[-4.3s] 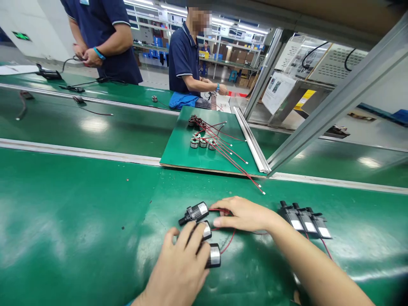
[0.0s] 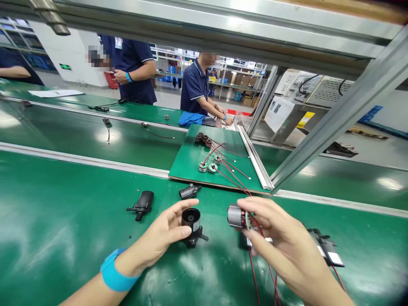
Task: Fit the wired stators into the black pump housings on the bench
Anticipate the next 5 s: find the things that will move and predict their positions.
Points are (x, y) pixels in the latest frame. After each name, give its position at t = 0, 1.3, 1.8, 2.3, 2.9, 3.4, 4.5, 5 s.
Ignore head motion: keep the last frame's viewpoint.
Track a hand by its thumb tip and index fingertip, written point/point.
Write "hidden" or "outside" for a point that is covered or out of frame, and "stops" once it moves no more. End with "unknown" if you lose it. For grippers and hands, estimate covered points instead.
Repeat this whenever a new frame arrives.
black pump housing: (191, 226) (194, 249) (201, 270) (204, 278) stops
black pump housing: (189, 192) (189, 192) (189, 192) (186, 214) (188, 225) (191, 228) (192, 250) (192, 250)
black pump housing: (143, 204) (143, 204) (143, 204) (143, 204) (143, 204) (143, 204) (143, 204) (165, 208)
stator with red wire: (238, 216) (196, 242) hidden hidden hidden hidden hidden hidden
stator with red wire: (213, 168) (213, 168) (213, 168) (213, 167) (198, 217) (195, 220) hidden hidden
stator with red wire: (203, 167) (203, 167) (203, 167) (203, 167) (203, 167) (203, 167) (203, 167) (197, 174)
left hand: (191, 229)/(195, 206) (200, 257)/(210, 252) (192, 212)/(187, 200) (190, 227)/(193, 209) (195, 233)/(195, 214) (195, 237)/(191, 211) (133, 205)/(150, 200) (171, 214)/(170, 199)
right hand: (248, 231)/(237, 207) (197, 265)/(200, 243) (207, 251)/(214, 253) (216, 173)/(210, 161) (200, 233)/(196, 213) (186, 239)/(198, 219) (202, 201)/(198, 199) (199, 178)/(194, 170)

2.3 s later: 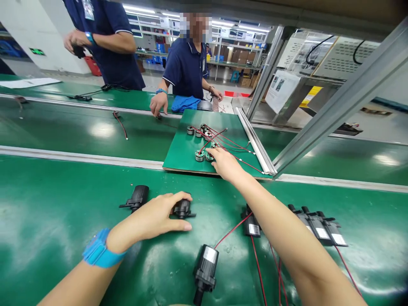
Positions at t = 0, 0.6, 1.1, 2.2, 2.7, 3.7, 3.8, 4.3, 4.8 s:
black pump housing: (182, 208) (185, 219) (188, 223) (190, 246) stops
black pump housing: (138, 198) (138, 198) (138, 198) (137, 200) (159, 203) (180, 215) (179, 216) (175, 211) (184, 208)
stator with red wire: (210, 156) (192, 216) (190, 217) hidden hidden hidden hidden hidden hidden
stator with red wire: (200, 156) (200, 156) (200, 156) (200, 156) (193, 165) (182, 211) (183, 212) (173, 206) hidden
left hand: (188, 220)/(191, 201) (194, 227)/(193, 207) (194, 230)/(187, 205) (126, 202)/(144, 195) (166, 209)/(164, 194) (180, 220)/(179, 208) (179, 219)/(182, 211) (176, 217)/(185, 210) (198, 243)/(190, 220)
right hand: (214, 162)/(206, 149) (197, 230)/(193, 208) (183, 236)/(195, 212) (200, 193)/(195, 191) (195, 169)/(189, 161) (169, 229)/(179, 206) (173, 226)/(179, 206) (173, 222)/(174, 204) (181, 211)/(182, 213)

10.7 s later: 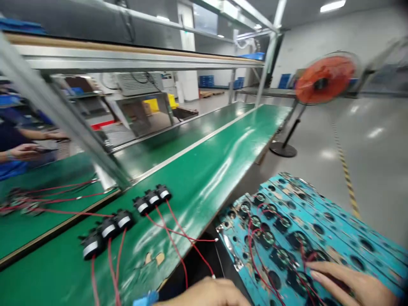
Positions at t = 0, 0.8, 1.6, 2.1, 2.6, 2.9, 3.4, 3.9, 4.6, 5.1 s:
bunch of three wired black pumps: (152, 200) (141, 201) (398, 249) outside outside outside outside stops
left hand: outside (136, 212)/(140, 207) (276, 298)/(273, 304) outside outside outside outside outside outside unknown
right hand: (316, 278)/(305, 264) (140, 218)/(143, 197) (378, 235)/(365, 229) (382, 300)/outside (379, 303)/outside outside outside outside unknown

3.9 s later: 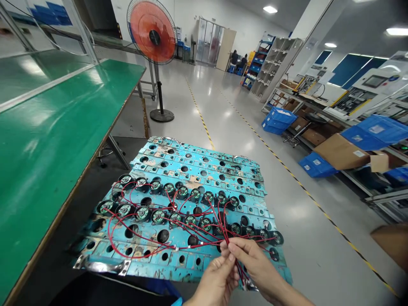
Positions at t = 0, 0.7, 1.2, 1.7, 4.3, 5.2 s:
bunch of three wired black pumps: hidden hidden hidden hidden (233, 199) (255, 207)
left hand: (235, 254)/(240, 265) (231, 277)/(234, 282) unknown

